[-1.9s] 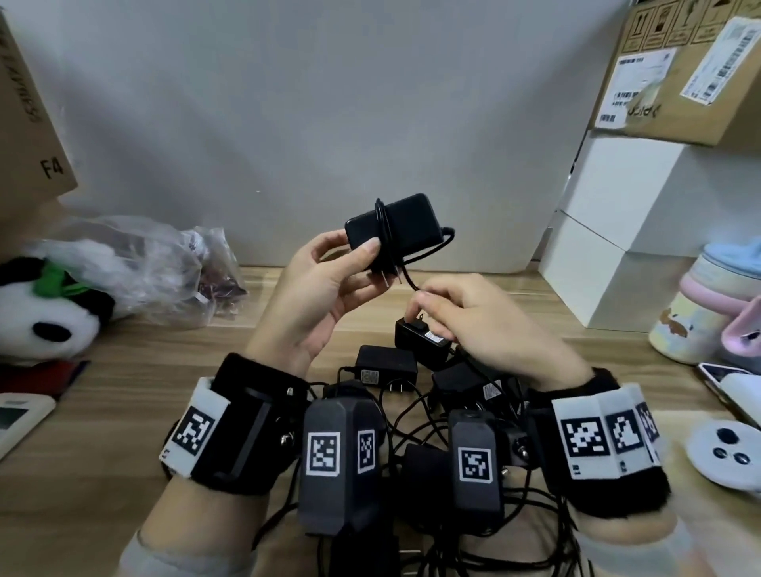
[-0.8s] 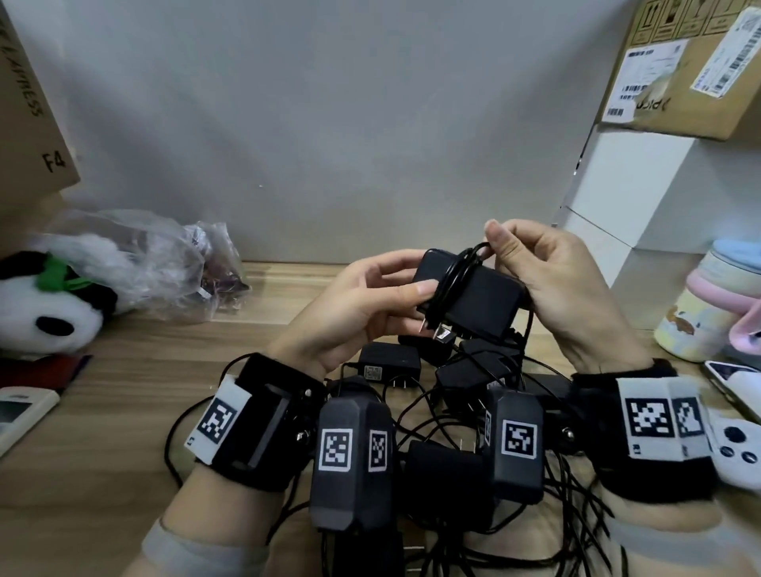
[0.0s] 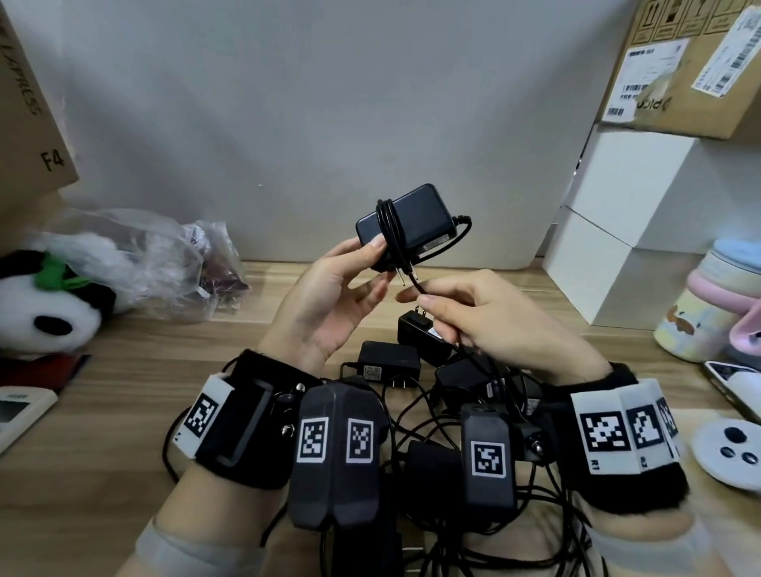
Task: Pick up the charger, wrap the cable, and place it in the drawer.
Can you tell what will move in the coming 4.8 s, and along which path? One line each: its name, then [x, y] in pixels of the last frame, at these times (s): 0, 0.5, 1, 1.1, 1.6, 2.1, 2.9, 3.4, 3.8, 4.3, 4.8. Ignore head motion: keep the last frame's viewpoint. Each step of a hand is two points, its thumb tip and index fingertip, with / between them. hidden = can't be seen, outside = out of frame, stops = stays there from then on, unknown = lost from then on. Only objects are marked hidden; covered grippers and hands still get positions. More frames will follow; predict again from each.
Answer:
black charger with cable: [407, 226] [395, 242] [434, 269] [433, 270] [427, 257] [429, 274] [424, 276] [427, 278] [419, 280] [420, 298] [437, 312]
left hand: [385, 243]/[388, 234] [386, 252]/[371, 237] [423, 282]/[426, 249] [423, 282]/[427, 250] [416, 271]/[422, 250] [419, 282]/[428, 258] [418, 284]/[426, 253] [431, 292]/[431, 253] [412, 288]/[425, 252] [420, 304]/[435, 266] [422, 299]/[432, 292]
right hand: [415, 294]/[391, 301] [454, 250]/[454, 258] [476, 232]/[458, 222] [470, 240]/[458, 222] [459, 260]/[453, 264] [448, 266]/[445, 272] [446, 272]/[438, 276] [440, 273]/[431, 268] [425, 274]/[436, 278] [426, 289]/[421, 283] [444, 267]/[443, 266]

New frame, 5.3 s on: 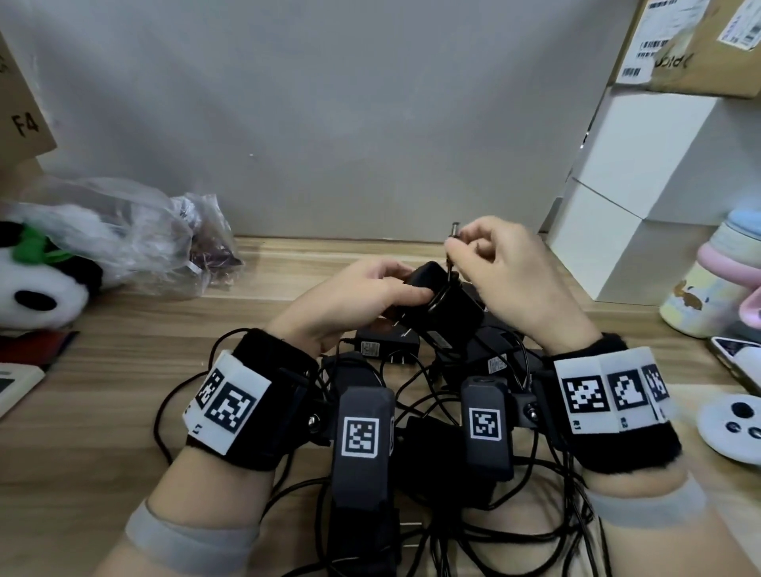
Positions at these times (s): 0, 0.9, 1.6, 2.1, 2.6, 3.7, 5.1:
black charger with cable: [440, 306] [491, 334] outside outside outside hidden hidden
left hand: [432, 291]/[437, 283] [483, 283]/[493, 298] outside outside outside outside [394, 457]/[414, 442]
right hand: [444, 240]/[449, 253] [553, 284]/[529, 289] outside outside outside outside [479, 485]/[474, 426]

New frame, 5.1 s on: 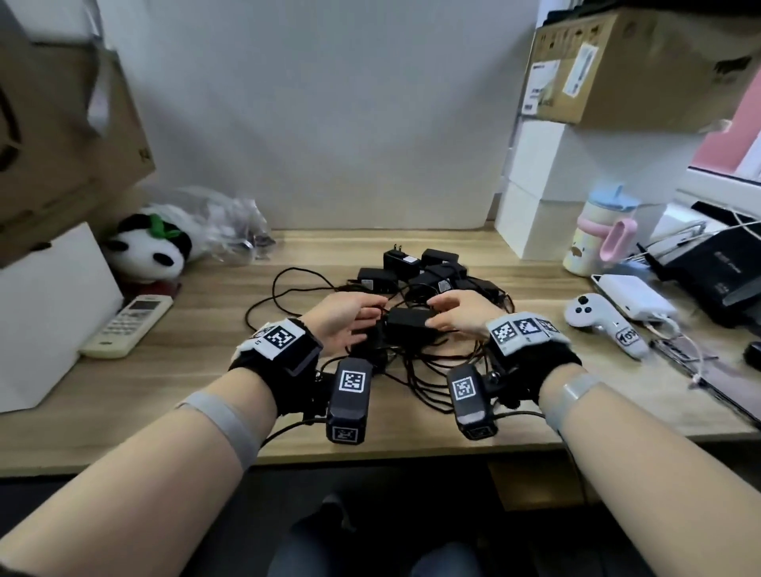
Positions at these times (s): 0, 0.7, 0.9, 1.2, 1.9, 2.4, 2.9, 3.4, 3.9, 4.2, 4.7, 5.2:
black charger with cable: [408, 325] [436, 245] [424, 223] [395, 174] [320, 181] [379, 179] [403, 186] [326, 153] [393, 178] [413, 177] [353, 126] [362, 211]
left hand: [383, 301]/[393, 302] [410, 279]/[400, 229] [431, 250]/[429, 228] [410, 190]/[404, 189] [328, 173]/[339, 187] [383, 180]/[408, 194] [412, 183]/[422, 197] [336, 145]/[356, 162] [399, 173]/[430, 197] [418, 177]/[451, 199] [359, 122]/[394, 143] [376, 212]/[375, 224]
right hand: [427, 324]/[427, 306] [441, 227]/[440, 233] [430, 200]/[426, 216] [398, 272]/[395, 236] [407, 182]/[388, 203] [443, 98]/[423, 105] [474, 169]/[462, 177] [452, 185]/[440, 205] [471, 70]/[475, 73] [492, 54]/[502, 60] [447, 202]/[421, 209] [481, 291]/[480, 301]

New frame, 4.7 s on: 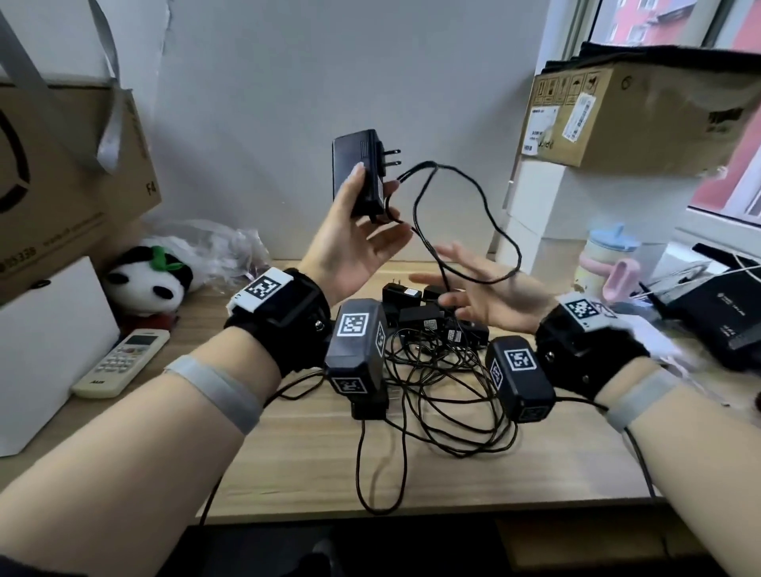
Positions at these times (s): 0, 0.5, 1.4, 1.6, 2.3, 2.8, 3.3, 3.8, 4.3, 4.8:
black charger with cable: [359, 174] [365, 251] [404, 327] [393, 320] [384, 309] [403, 316] [410, 325] [373, 292] [368, 294] [409, 325]
left hand: [365, 171]/[399, 190] [379, 254]/[378, 265] [402, 315]/[397, 321] [397, 308]/[382, 313] [382, 298]/[382, 302] [395, 300]/[399, 315] [411, 318]/[395, 314] [364, 290]/[371, 294] [355, 288]/[363, 290] [402, 309]/[396, 306]
right hand: [451, 247]/[424, 252] [484, 332]/[483, 342] [455, 288]/[456, 304] [438, 291]/[438, 307] [400, 354]/[388, 377] [408, 351]/[411, 371] [433, 287]/[440, 309] [425, 325]/[429, 352] [423, 328]/[430, 354] [427, 278]/[433, 300]

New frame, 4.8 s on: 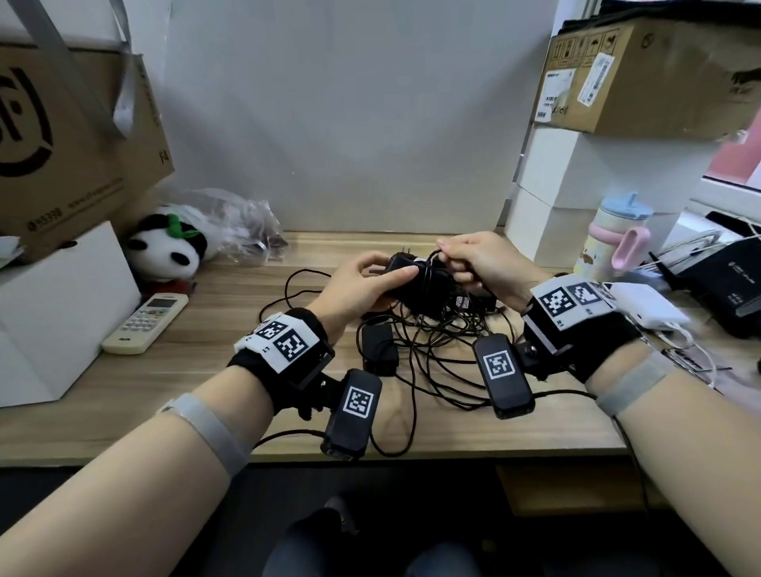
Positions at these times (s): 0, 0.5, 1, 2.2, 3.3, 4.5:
black charger with cable: [419, 283] [379, 249] [422, 291] [402, 275] [414, 301] [395, 301]
left hand: [412, 267]/[407, 265] [365, 239]/[373, 251] [417, 275]/[409, 274] [400, 266]/[393, 275] [416, 297]/[418, 300] [391, 289]/[411, 294]
right hand: [437, 237]/[443, 259] [426, 286]/[432, 312] [446, 241]/[454, 264] [434, 262]/[439, 286] [473, 252]/[458, 260] [421, 294]/[412, 320]

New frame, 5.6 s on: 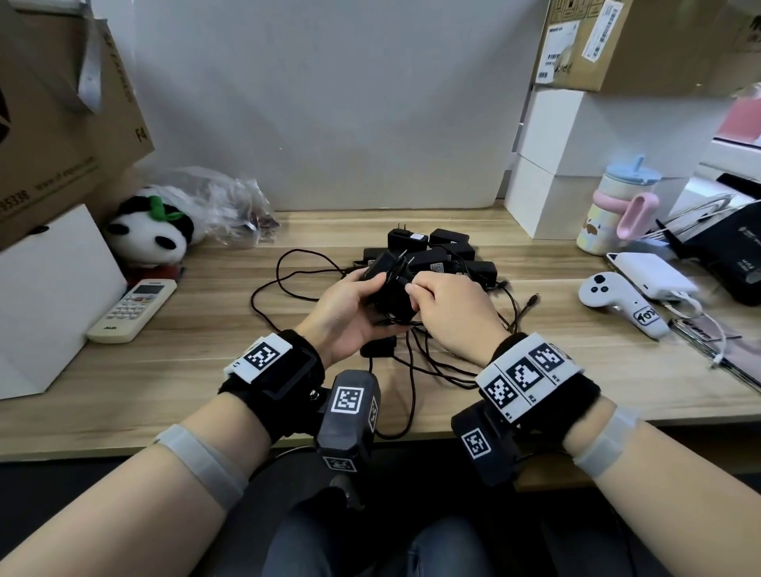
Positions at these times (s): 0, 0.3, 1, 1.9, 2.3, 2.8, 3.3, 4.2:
black charger with cable: [391, 289] [385, 291] [397, 285] [395, 288] [397, 287] [395, 292] [406, 294] [428, 310]
left hand: [387, 278]/[396, 270] [387, 284]/[393, 271] [391, 278]/[407, 274] [397, 295]/[397, 271] [396, 293]/[398, 271] [396, 297]/[408, 286] [408, 297]/[418, 287] [420, 306]/[428, 297]
right hand: [411, 282]/[416, 307] [407, 290]/[406, 317] [420, 281]/[420, 302] [414, 285]/[418, 305] [413, 277]/[417, 294] [404, 279]/[412, 289] [416, 275]/[412, 264] [463, 248]/[458, 264]

